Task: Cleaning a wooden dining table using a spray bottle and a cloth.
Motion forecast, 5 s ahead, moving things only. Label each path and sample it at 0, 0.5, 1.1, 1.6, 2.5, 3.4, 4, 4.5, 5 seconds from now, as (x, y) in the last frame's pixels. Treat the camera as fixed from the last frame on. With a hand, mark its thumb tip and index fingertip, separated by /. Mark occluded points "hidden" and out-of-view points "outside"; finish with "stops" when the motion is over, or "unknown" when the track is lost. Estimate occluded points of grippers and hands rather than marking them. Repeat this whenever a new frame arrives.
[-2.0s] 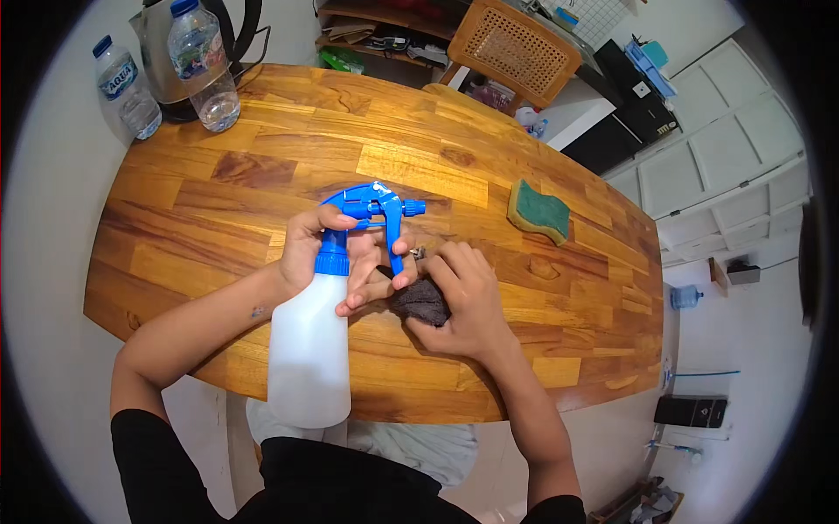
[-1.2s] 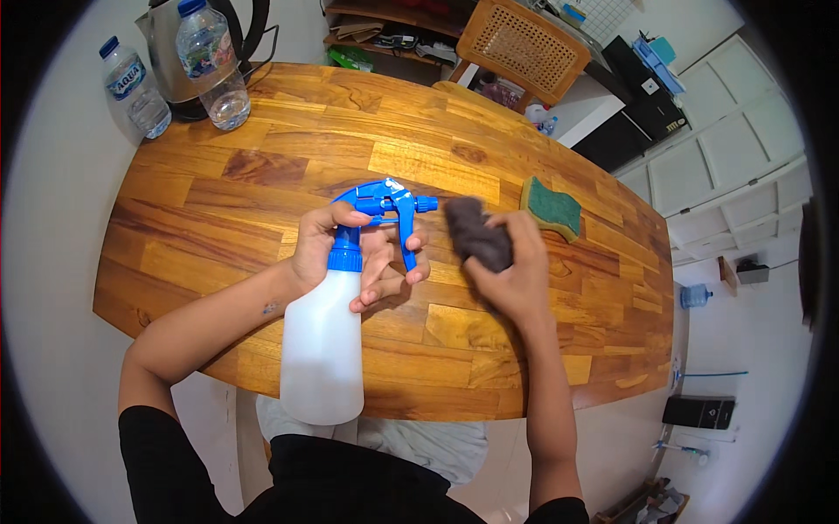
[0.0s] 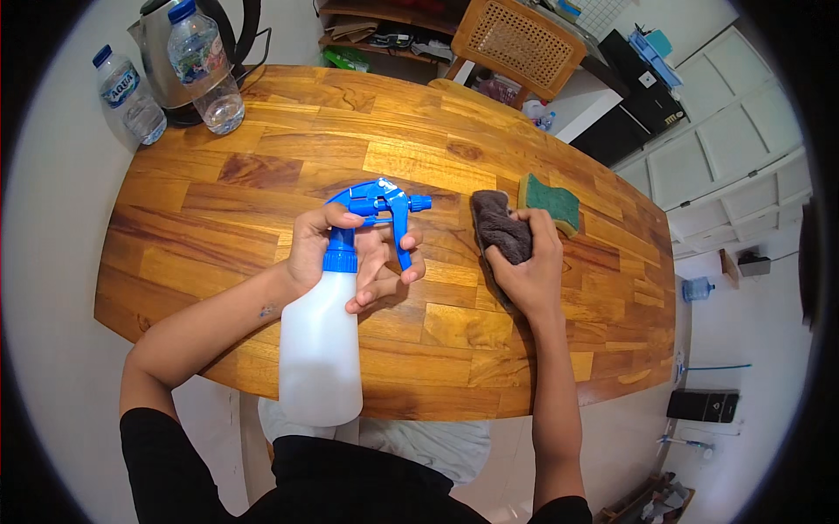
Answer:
white spray bottle with blue trigger: (330, 301) (330, 301) (332, 301) (333, 301) (334, 302) (291, 305) (263, 296) stops
dark brown cloth: (501, 229) (497, 232) (503, 233) (502, 230) (428, 311) (496, 220) (426, 349) (439, 333) (473, 273)
left hand: (348, 211)/(402, 241) (347, 212)/(402, 241) (351, 213)/(405, 243) (353, 212)/(405, 240) (362, 214)/(410, 242) (346, 215)/(359, 268) (328, 226)/(344, 287) (341, 230)/(356, 283) (343, 228)/(367, 281)
right hand: (493, 246)/(515, 223) (491, 249)/(513, 223) (495, 250)/(514, 226) (493, 248)/(513, 223) (434, 331)/(436, 297) (484, 244)/(507, 217) (428, 370)/(442, 344) (433, 358)/(457, 336) (464, 298)/(488, 279)

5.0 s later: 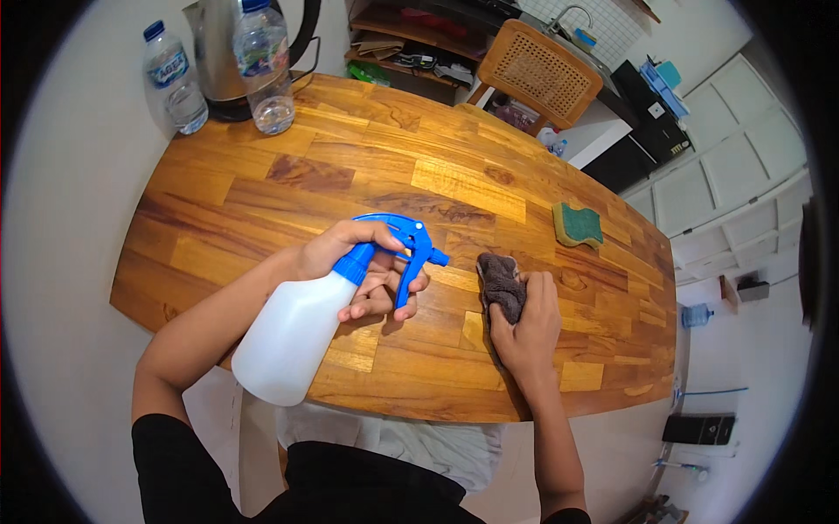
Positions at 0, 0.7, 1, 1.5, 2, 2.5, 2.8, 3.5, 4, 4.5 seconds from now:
dark brown cloth: (502, 288) (475, 284) (422, 376) (447, 309) (443, 318) (420, 390) (464, 293) (448, 302) (433, 325) (405, 387)
right hand: (492, 310)/(515, 293) (475, 301)/(491, 283) (433, 390)/(445, 367) (448, 325)/(461, 301) (443, 334)/(459, 310) (427, 412)/(441, 384) (459, 312)/(477, 287) (444, 318)/(464, 292) (425, 348)/(441, 316) (409, 409)/(424, 378)

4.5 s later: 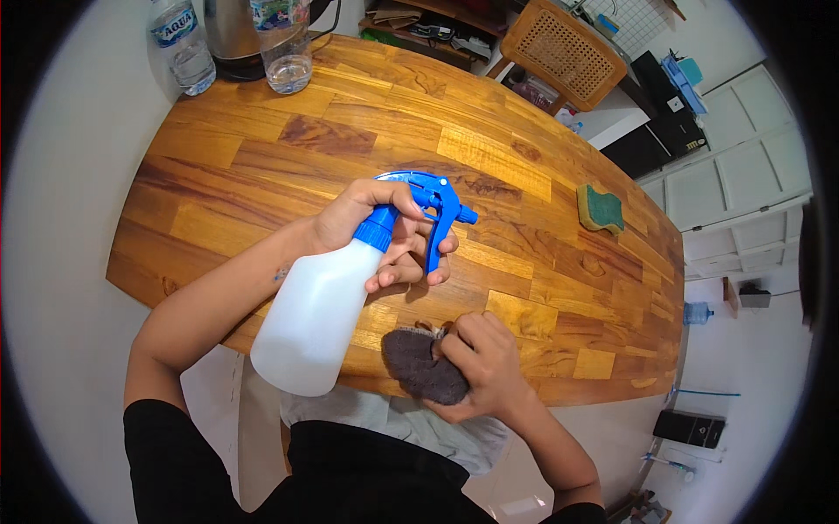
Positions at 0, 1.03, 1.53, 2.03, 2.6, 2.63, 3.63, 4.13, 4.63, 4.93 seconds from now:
dark brown cloth: (423, 365) (448, 306) (478, 287) (423, 334) (436, 320) (448, 312) (423, 389) (458, 314) (482, 291) (449, 370)
right hand: (426, 389)/(444, 356) (455, 330)/(462, 297) (468, 316)/(479, 290) (434, 357)/(440, 329) (439, 344)/(450, 312) (442, 340)/(454, 308) (446, 406)/(437, 381) (463, 341)/(473, 313) (480, 310)/(493, 289) (465, 385)/(461, 359)

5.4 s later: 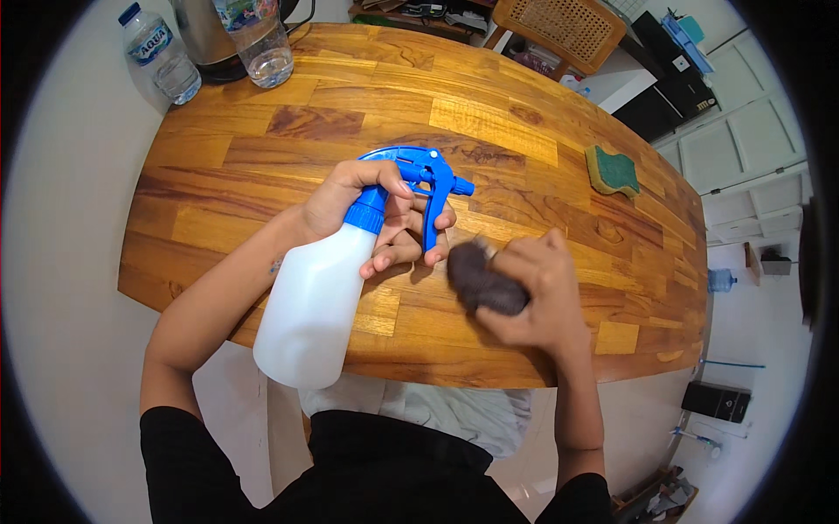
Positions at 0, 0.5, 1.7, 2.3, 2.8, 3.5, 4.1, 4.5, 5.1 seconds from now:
white spray bottle with blue trigger: (336, 262) (330, 275) (330, 311) (327, 300) stops
dark brown cloth: (485, 280) (561, 284) (567, 285) (565, 309) (604, 311) (511, 305) (620, 322) (599, 305) (434, 310)
left hand: (404, 182)/(438, 224) (412, 229)/(430, 276) (417, 289)/(417, 317) (411, 267)/(424, 308) (414, 262)/(433, 309) (406, 258)/(426, 303) (400, 252)/(423, 301) (402, 254)/(424, 303) (358, 254)/(405, 300)
right hand: (488, 304)/(499, 277) (554, 299)/(565, 283) (563, 292)/(579, 283) (562, 319)/(580, 302) (588, 317)/(615, 314) (496, 328)/(527, 306) (613, 333)/(633, 323) (585, 329)/(613, 309) (437, 321)/(450, 285)

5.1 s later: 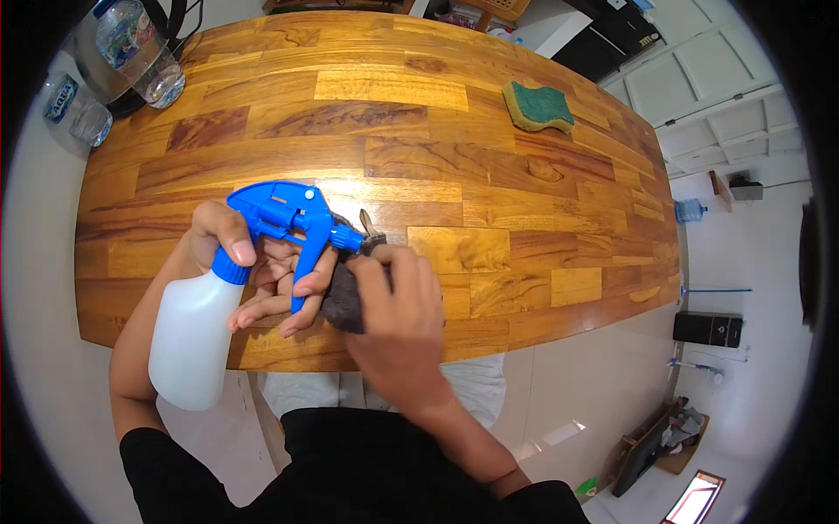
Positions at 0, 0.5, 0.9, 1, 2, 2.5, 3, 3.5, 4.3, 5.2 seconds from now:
white spray bottle with blue trigger: (215, 299) (216, 298) (213, 290) (214, 289) (215, 290) (216, 290) (210, 294) (219, 289) (226, 288) (230, 288)
dark brown cloth: (351, 291) (577, 252) (350, 319) (341, 330) (400, 337) (428, 309) (504, 234) (513, 228) (515, 251) (373, 294)
left hand: (234, 251)/(303, 287) (234, 253)/(309, 288) (223, 248)/(307, 274) (221, 247)/(304, 273) (212, 247)/(300, 281) (224, 251)/(303, 279) (223, 253)/(308, 277) (222, 258)/(311, 279) (223, 264)/(309, 275) (219, 262)/(308, 263)
right hand: (360, 302)/(359, 261) (568, 269)/(591, 258) (357, 335)/(371, 302) (345, 341)/(355, 310) (408, 358)/(413, 320) (431, 324)/(454, 297) (497, 255)/(524, 238) (504, 246)/(532, 226) (503, 262)/(538, 250) (389, 318)/(399, 277)

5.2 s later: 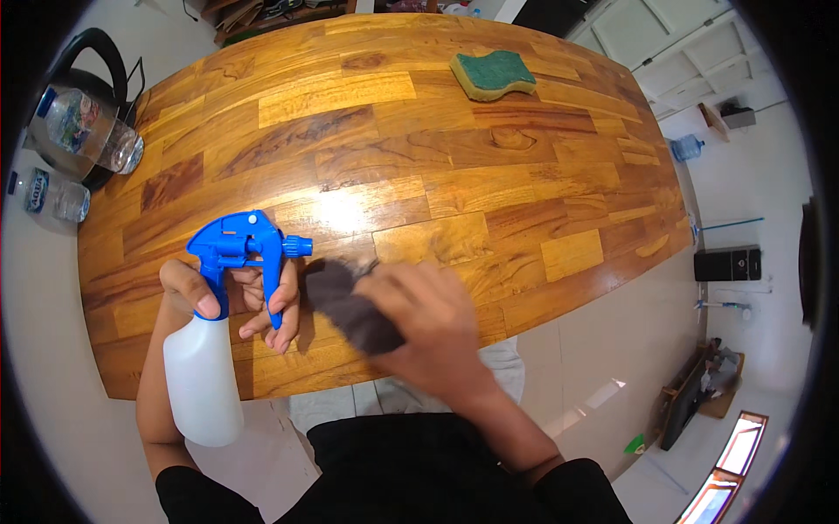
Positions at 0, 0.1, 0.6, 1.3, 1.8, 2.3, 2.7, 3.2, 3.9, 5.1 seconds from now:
dark brown cloth: (351, 308) (426, 266) (423, 295) (513, 205) (383, 273) (385, 319) (388, 219) (435, 319) (455, 262) (486, 218)
left hand: (194, 313)/(275, 294) (194, 313)/(273, 297) (196, 309)/(272, 302) (194, 311)/(265, 309) (191, 316)/(269, 310) (200, 315)/(277, 309) stops
right hand: (375, 327)/(371, 287) (436, 290)/(443, 252) (426, 312)/(434, 285) (501, 225)/(525, 202) (390, 289)/(397, 263) (395, 327)/(396, 300) (388, 239)/(400, 202) (434, 327)/(449, 302) (453, 280)/(471, 251) (493, 217)/(502, 188)

